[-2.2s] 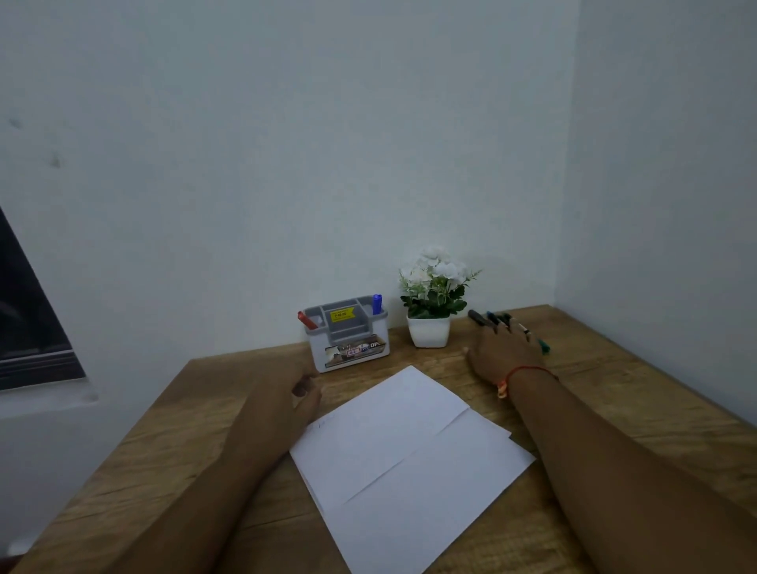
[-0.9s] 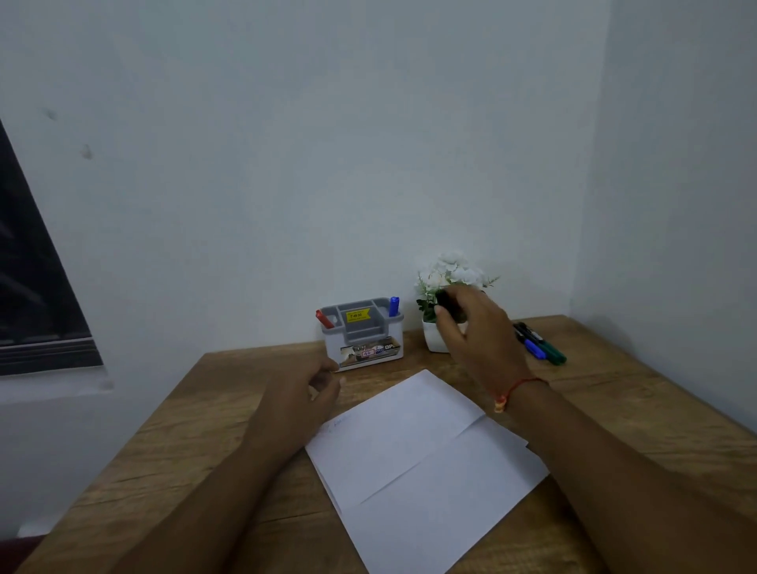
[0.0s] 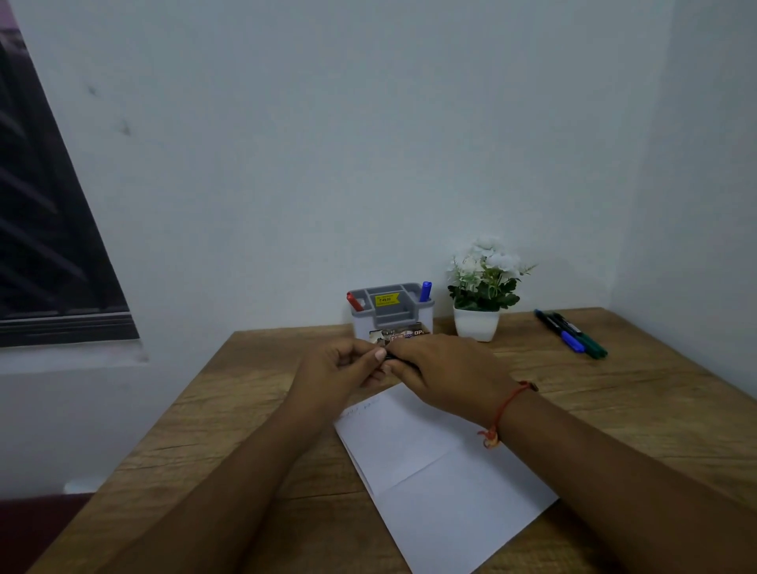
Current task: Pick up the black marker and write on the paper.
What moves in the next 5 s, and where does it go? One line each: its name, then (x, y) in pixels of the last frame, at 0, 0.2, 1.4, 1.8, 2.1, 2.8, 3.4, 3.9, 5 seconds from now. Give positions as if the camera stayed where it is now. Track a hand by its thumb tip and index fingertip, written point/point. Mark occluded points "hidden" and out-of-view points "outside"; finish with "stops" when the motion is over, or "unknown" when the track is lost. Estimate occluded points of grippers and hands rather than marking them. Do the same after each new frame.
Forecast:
black marker: (396, 357) (396, 358) (419, 346) (428, 343) (422, 364) (420, 368) (423, 366) stops
black marker cap: (388, 354) (387, 354) (346, 370) (347, 374) (347, 372) stops
left hand: (380, 353)/(387, 356) (379, 355)/(385, 355) (354, 378)/(348, 369) (341, 362)/(329, 349) (375, 409)/(374, 391) (375, 418)/(381, 395) stops
right hand: (385, 357)/(384, 358) (384, 358)/(382, 354) (403, 369)/(391, 357) (397, 342)/(388, 363) (396, 377)/(398, 387) (395, 384)/(405, 399) (399, 382)/(406, 394) (400, 381)/(408, 398) (405, 379)/(412, 394)

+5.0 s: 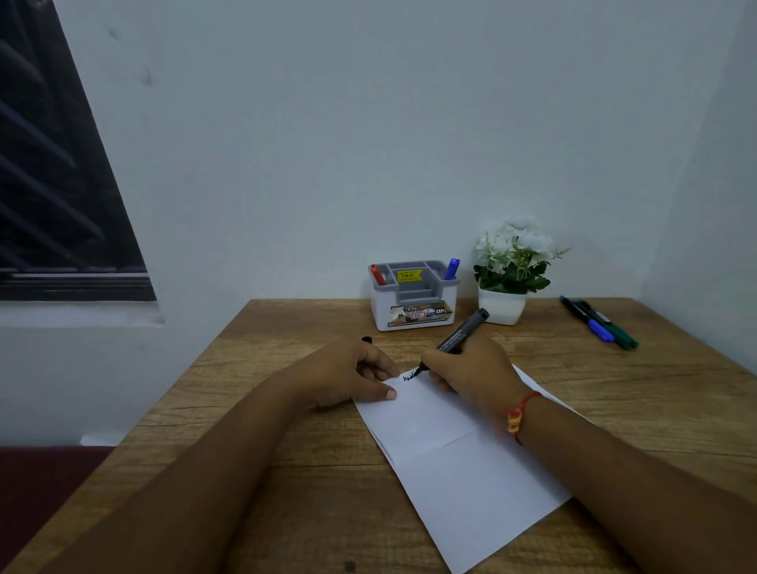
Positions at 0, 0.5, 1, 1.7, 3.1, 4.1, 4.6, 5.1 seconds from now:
black marker: (453, 340) (455, 340) (462, 335) (460, 338) (457, 322) (449, 318) (446, 310) (378, 232)
black marker cap: (367, 341) (367, 341) (367, 341) (367, 341) (368, 337) (398, 330) (402, 312) (357, 217)
left hand: (396, 391)/(401, 369) (396, 391)/(403, 370) (394, 390)/(403, 371) (396, 391)/(403, 370) (373, 344)/(374, 332) (403, 339)/(408, 325) (392, 317)/(396, 310) (359, 223)/(359, 203)
right hand: (428, 356)/(434, 371) (429, 355)/(436, 368) (435, 349)/(442, 355) (434, 351)/(440, 364) (438, 313)/(431, 320) (434, 309)/(424, 319) (439, 299)/(419, 308) (425, 331)/(438, 347)

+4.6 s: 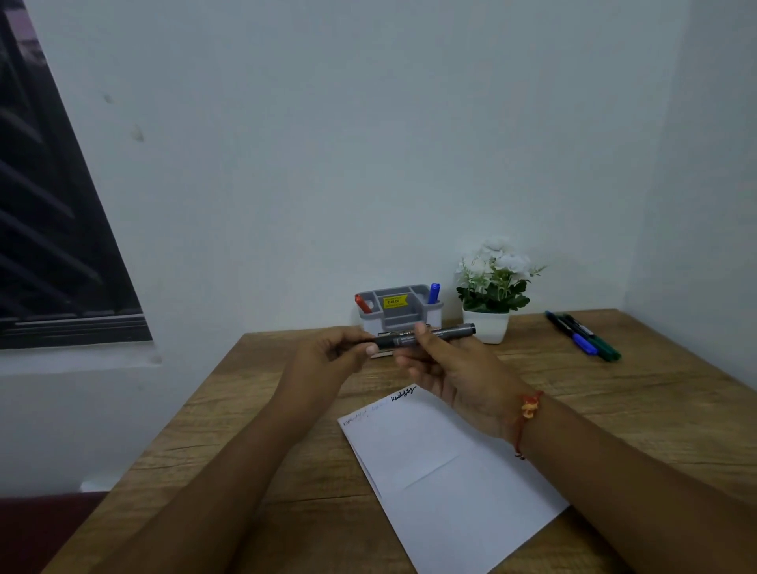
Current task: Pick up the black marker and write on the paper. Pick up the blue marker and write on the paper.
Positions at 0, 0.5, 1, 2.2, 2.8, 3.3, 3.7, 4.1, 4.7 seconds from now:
black marker: (423, 336) (354, 266) (368, 295) stops
blue marker: (571, 334) (571, 334) (571, 334) (557, 323) (520, 358) (483, 323) (427, 347) (414, 354) (427, 348)
black marker cap: (381, 341) (333, 253) (366, 286) stops
blue marker cap: (584, 344) (584, 344) (584, 344) hidden (515, 362) (474, 320) (408, 343) (402, 352) (362, 361)
left hand: (373, 346)/(376, 338) (336, 258)/(336, 240) (358, 283)/(353, 267) (381, 360)/(374, 355) (383, 358)/(377, 356) (385, 357)/(382, 352) (400, 346)/(403, 331) (392, 351)/(401, 345) (359, 365)/(362, 356)
right hand: (416, 326)/(398, 335) (406, 357)/(420, 371) (405, 363)/(416, 366) (548, 347)/(549, 347) (529, 361)/(511, 351) (479, 328)/(476, 319) (413, 347)/(409, 345) (405, 352)/(399, 347) (436, 348)/(432, 342)

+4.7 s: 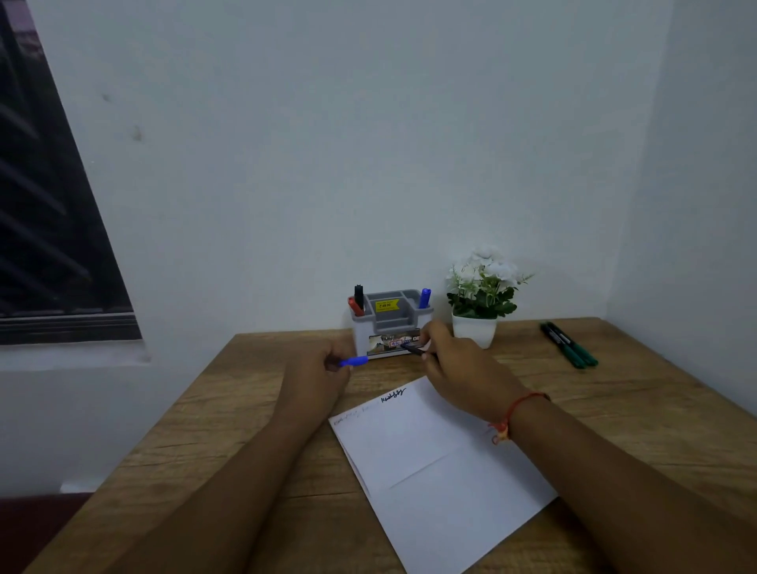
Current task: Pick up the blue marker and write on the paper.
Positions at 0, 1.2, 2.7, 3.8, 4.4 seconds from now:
blue marker: (418, 350) (430, 346) (442, 358) (446, 353) (447, 354)
left hand: (350, 366)/(354, 357) (400, 414)/(399, 395) (398, 410)/(403, 387) stops
right hand: (426, 350)/(422, 345) (409, 358)/(411, 381) (416, 379)/(424, 384) (423, 378)/(428, 392) (424, 376)/(432, 392)

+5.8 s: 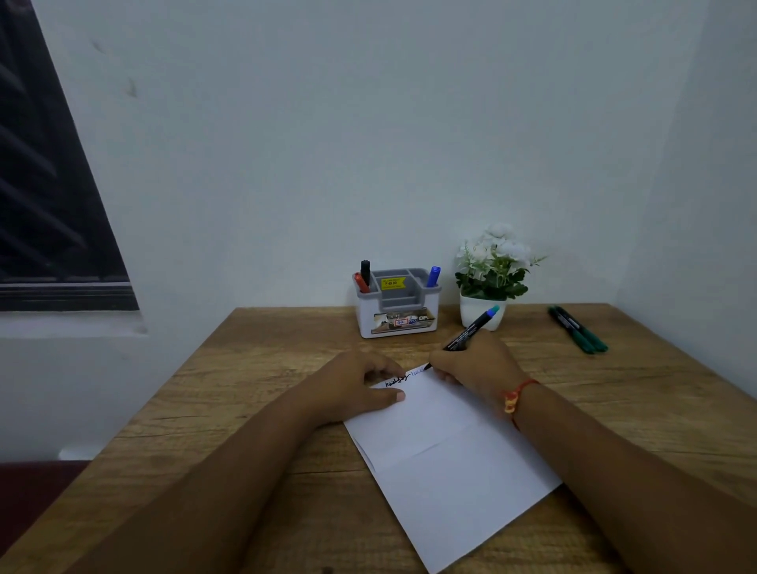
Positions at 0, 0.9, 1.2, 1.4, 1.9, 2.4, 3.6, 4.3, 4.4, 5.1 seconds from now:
blue marker: (464, 337) (466, 334) (466, 334) (466, 333) (467, 327) (467, 327) (432, 327) (433, 325) (429, 325) (374, 262)
blue marker cap: hidden hidden hidden hidden hidden (368, 352) (382, 338) (396, 335) (393, 335) (349, 259)
left hand: (403, 390)/(408, 368) (403, 389)/(408, 367) (403, 390)/(408, 367) (403, 391)/(407, 367) (403, 391)/(407, 369) (366, 348)/(360, 331) (379, 345)/(384, 325) (388, 344)/(396, 326) (385, 346)/(393, 328) (344, 265)/(345, 247)
right hand: (435, 355)/(439, 370) (441, 355)/(447, 371) (440, 353)/(447, 371) (441, 353)/(449, 372) (443, 351)/(447, 361) (441, 326)/(429, 333) (433, 310)/(418, 323) (422, 312)/(421, 326) (419, 315)/(419, 328) (443, 302)/(445, 332)

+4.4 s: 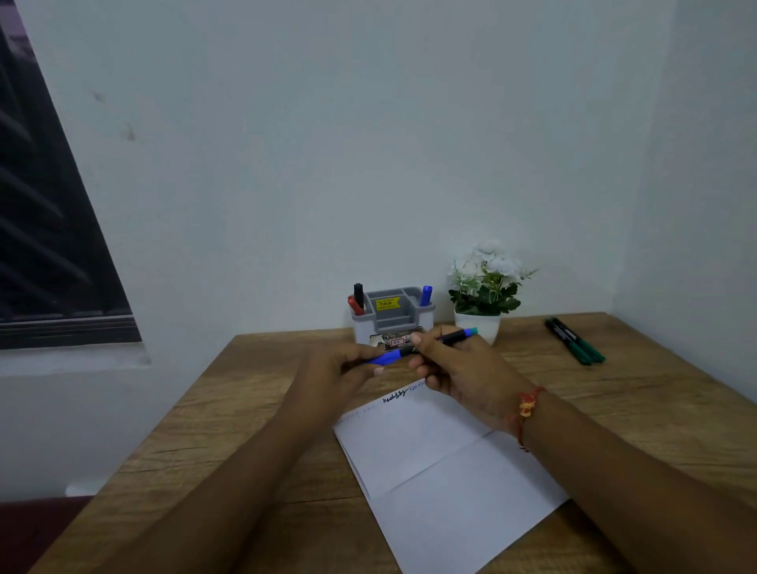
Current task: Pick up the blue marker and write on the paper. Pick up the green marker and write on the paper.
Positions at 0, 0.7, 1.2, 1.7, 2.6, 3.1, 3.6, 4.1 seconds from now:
blue marker: (421, 346) (363, 286) (359, 274) (369, 293) stops
green marker: (568, 342) (568, 342) (568, 342) (568, 342) (555, 329) (507, 363) (447, 335) (420, 357)
blue marker cap: (386, 357) (340, 285) (356, 261) (369, 288) stops
green marker cap: (581, 355) (581, 355) (581, 355) (581, 355) (528, 364) (498, 370) (428, 331) (401, 356)
left hand: (379, 369)/(387, 350) (335, 291)/(335, 273) (355, 268)/(353, 252) (360, 282)/(351, 262) (387, 364)/(384, 348) (386, 364)/(386, 349) (393, 353)/(393, 344) (397, 358)/(408, 345)
right hand: (410, 336)/(410, 350) (433, 322)/(437, 352) (417, 339)/(430, 358) (416, 341)/(425, 355) (556, 354)/(547, 357) (507, 362)/(497, 356) (441, 334)/(434, 336) (405, 355)/(395, 343)

